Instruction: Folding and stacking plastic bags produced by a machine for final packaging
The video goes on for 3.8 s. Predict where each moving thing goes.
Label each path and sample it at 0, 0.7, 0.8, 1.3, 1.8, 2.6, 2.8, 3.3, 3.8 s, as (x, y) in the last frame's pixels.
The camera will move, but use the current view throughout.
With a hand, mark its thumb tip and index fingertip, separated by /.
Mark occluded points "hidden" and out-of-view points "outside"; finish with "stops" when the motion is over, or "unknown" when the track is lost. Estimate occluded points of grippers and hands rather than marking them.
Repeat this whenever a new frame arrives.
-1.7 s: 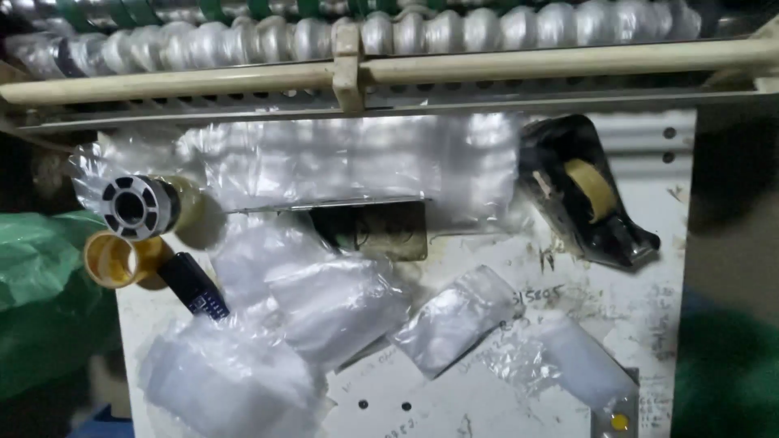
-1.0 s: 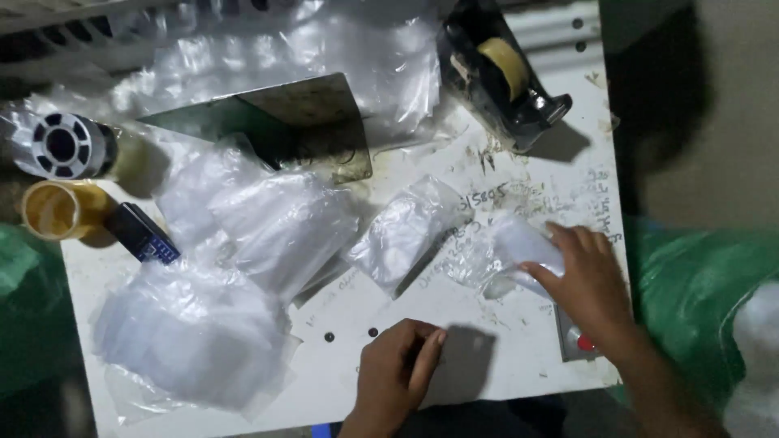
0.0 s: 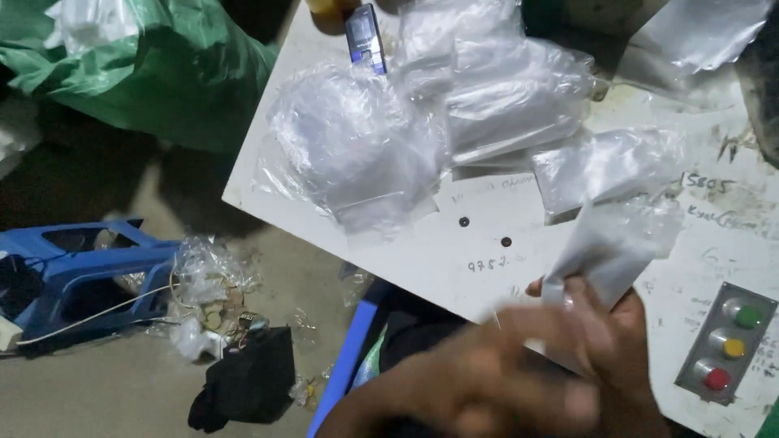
folded stack of clear plastic bags: (605, 258) (650, 249) (646, 245) (522, 241) (522, 236) (576, 237) (551, 260) (537, 298) (555, 301)
single clear plastic bag: hidden (376, 198) (385, 194) (487, 247) (514, 216) (580, 236) (555, 259) (541, 296) (561, 299)
left hand: (535, 351)/(560, 325) (398, 220)/(386, 212) (401, 217)/(395, 219) (499, 226)/(502, 227) (542, 218)/(530, 221) (555, 262)/(565, 236) (554, 238)/(573, 219) (530, 269)/(527, 263) (542, 275)/(535, 269)
right hand: (565, 281)/(563, 257) (627, 252)/(650, 239) (615, 253)/(635, 240) (526, 251)/(521, 239) (519, 266)/(509, 237) (581, 254)/(589, 241) (559, 264)/(573, 227) (551, 287)/(549, 267) (589, 262)/(580, 248)

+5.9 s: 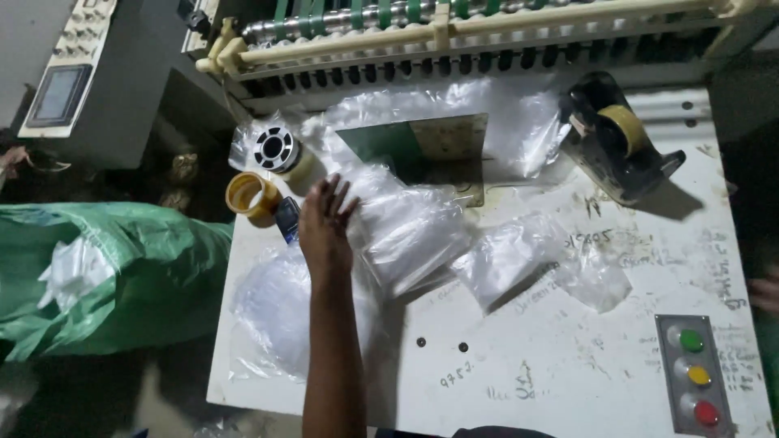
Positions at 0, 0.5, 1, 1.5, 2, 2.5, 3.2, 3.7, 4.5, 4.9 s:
stack of clear plastic bags: (523, 128) (517, 97) (708, 247) (539, 432) (555, 432) (505, 430) (451, 367) (493, 354) (506, 356) (490, 372)
stack of clear plastic bags: (383, 107) (360, 107) (455, 295) (480, 318) stops
single clear plastic bag: hidden hidden hidden hidden hidden hidden hidden (329, 346) (351, 340) (358, 357)
crumpled clear plastic scrap: (596, 277) (596, 277) (596, 277) (596, 277) (580, 374) hidden hidden hidden hidden hidden
left hand: (318, 185)/(327, 184) (353, 123)/(339, 137) (448, 311)/(448, 291) outside outside outside/(457, 412) (455, 368)/(463, 363) (347, 357)/(339, 360) (357, 354)/(353, 352) (386, 356)/(378, 362)
right hand: (729, 259)/(715, 246) (502, 111)/(524, 106) (691, 255)/(733, 257) outside (582, 407)/(570, 388) (532, 437)/(503, 436) (479, 393)/(482, 336) (512, 373)/(499, 333) (501, 356)/(509, 328) (490, 382)/(484, 348)

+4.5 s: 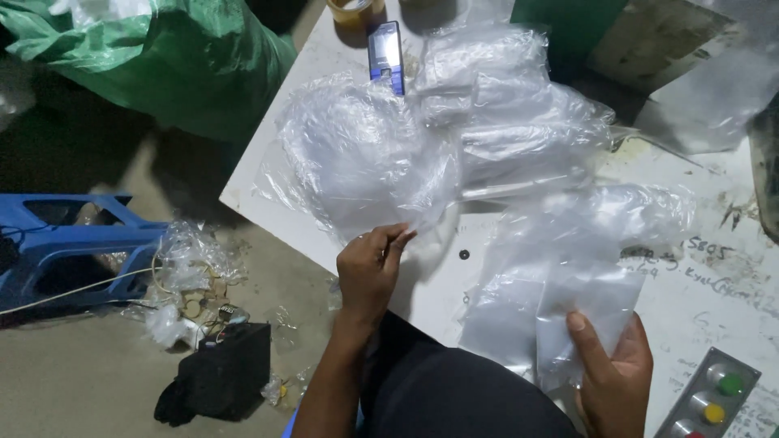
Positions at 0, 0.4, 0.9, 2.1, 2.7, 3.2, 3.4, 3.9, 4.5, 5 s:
stack of clear plastic bags: (587, 319) (556, 323) (508, 325) (601, 389) (633, 383) stops
stack of clear plastic bags: (509, 292) (509, 292) (509, 292) (509, 292) (544, 285) (537, 396) (522, 358) (504, 343) (574, 300) (580, 318)
single clear plastic bag: (408, 219) (412, 240) (491, 296) (613, 396) (633, 383) stops
single clear plastic bag: hidden hidden hidden hidden hidden hidden hidden hidden (391, 230) (407, 228)
left hand: (411, 236)/(408, 232) (448, 254)/(436, 255) (487, 267)/(488, 283) (575, 390)/(574, 383) (551, 289)/(494, 246) (500, 392)/(510, 390) (495, 355)/(449, 363) (492, 327)/(468, 293) (424, 249)/(422, 250) (433, 242)/(407, 255)
right hand: (576, 315)/(591, 293) (547, 332)/(552, 297) (515, 336)/(512, 300) (626, 411)/(615, 389) (578, 289)/(624, 271) (552, 399)/(539, 365) (573, 370)/(559, 336) (522, 354)/(516, 328) (539, 311)/(536, 297) (574, 321)/(582, 303)

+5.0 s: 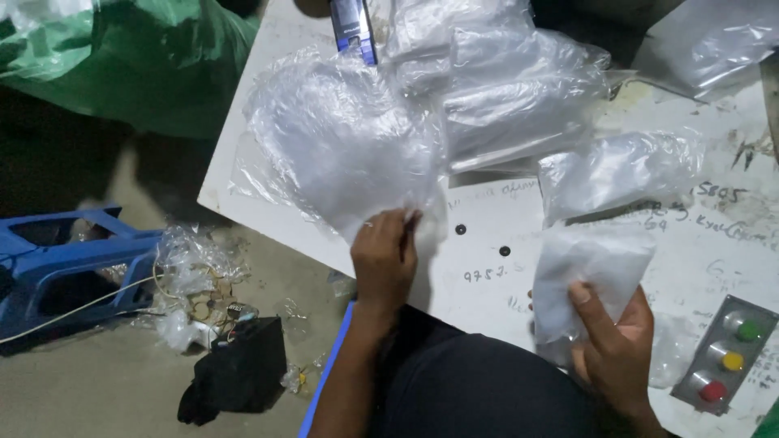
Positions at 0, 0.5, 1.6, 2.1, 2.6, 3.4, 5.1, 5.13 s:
stack of clear plastic bags: (587, 282) (642, 287) (504, 266) (491, 289) (456, 265) (470, 261) (490, 274) (488, 273)
single clear plastic bag: (396, 207) (440, 262) (458, 274) (474, 286) (441, 264) (463, 261) (483, 273) (481, 272)
left hand: (425, 219)/(400, 235) (433, 236)/(436, 239) (444, 240)/(465, 248) (482, 256)/(477, 259) (516, 303)/(509, 298) (461, 246)/(456, 214) (487, 310)/(479, 307) (485, 311)/(478, 309)
right hand: (580, 285)/(588, 264) (612, 299)/(645, 266) (506, 287)/(511, 267) (479, 307)/(468, 277) (486, 312)/(488, 317) (476, 261)/(475, 234) outside outside

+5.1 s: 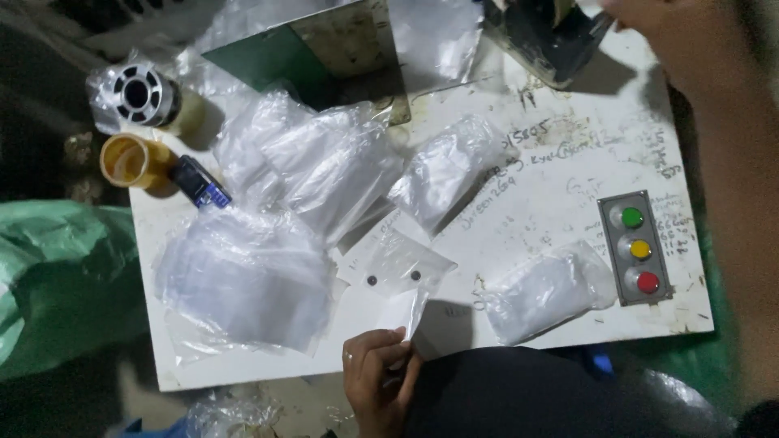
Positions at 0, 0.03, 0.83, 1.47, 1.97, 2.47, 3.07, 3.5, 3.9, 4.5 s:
stack of clear plastic bags: (548, 292) (548, 292) (548, 292) (542, 295) (472, 263) (460, 276) (487, 305) (487, 312) (466, 275) (477, 254)
stack of clear plastic bags: (396, 316) (394, 317) (437, 322) (588, 161) stops
single clear plastic bag: (548, 292) (548, 292) (548, 292) (542, 295) (472, 263) (460, 276) (487, 305) (487, 312) (466, 275) (477, 254)
single clear plastic bag: (396, 316) (394, 317) (437, 322) (588, 161) stops
left hand: (416, 346)/(403, 350) (415, 347)/(403, 352) (435, 332)/(432, 329) (421, 278)/(412, 263) (467, 281)/(453, 247) (460, 270)/(451, 253) (472, 288)/(464, 284) (478, 296)/(470, 293) (474, 297)/(471, 307) (506, 284)/(501, 293)
right hand: (620, 2)/(635, 9) (620, 2)/(635, 9) (444, 307)/(461, 313) (561, 279)/(584, 275) (481, 273)/(484, 247) (480, 323)/(465, 288) (492, 288)/(494, 279) (501, 287)/(501, 275) outside (567, 187)/(563, 212)

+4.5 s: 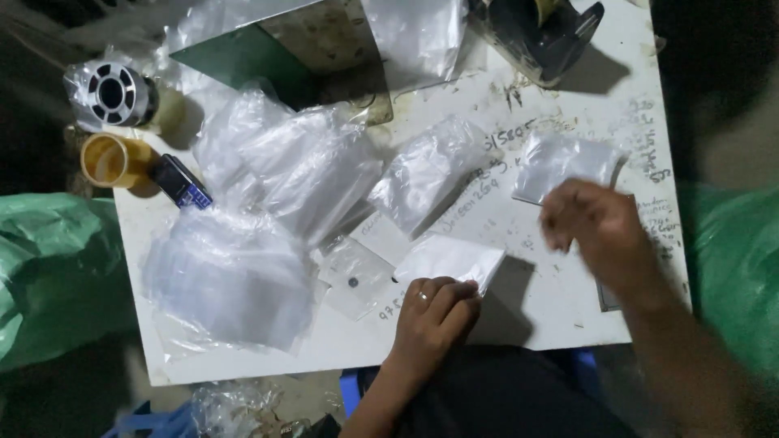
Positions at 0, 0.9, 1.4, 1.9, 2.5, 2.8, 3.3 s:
wrapped packet of clear bags: (428, 174) (435, 180) (464, 250) (453, 260) (459, 312) (455, 310) (461, 318)
stack of clear plastic bags: (450, 265) (564, 194) hidden hidden hidden hidden hidden
stack of clear plastic bags: (566, 167) (569, 205) hidden hidden hidden hidden hidden
single clear plastic bag: (450, 265) (564, 194) hidden hidden hidden hidden hidden
single clear plastic bag: (566, 167) (569, 205) hidden hidden hidden hidden hidden
left hand: (476, 297)/(470, 307) (443, 176)/(444, 156) (457, 238)/(454, 209) (451, 256)/(445, 231) (445, 300)/(438, 289) (439, 300)/(431, 294) (438, 308)/(427, 309)
right hand: (541, 201)/(538, 225) (564, 190)/(574, 154) outside (549, 301)/(574, 250) (469, 304)/(461, 276) (465, 303)/(458, 288) (480, 269)/(481, 260)

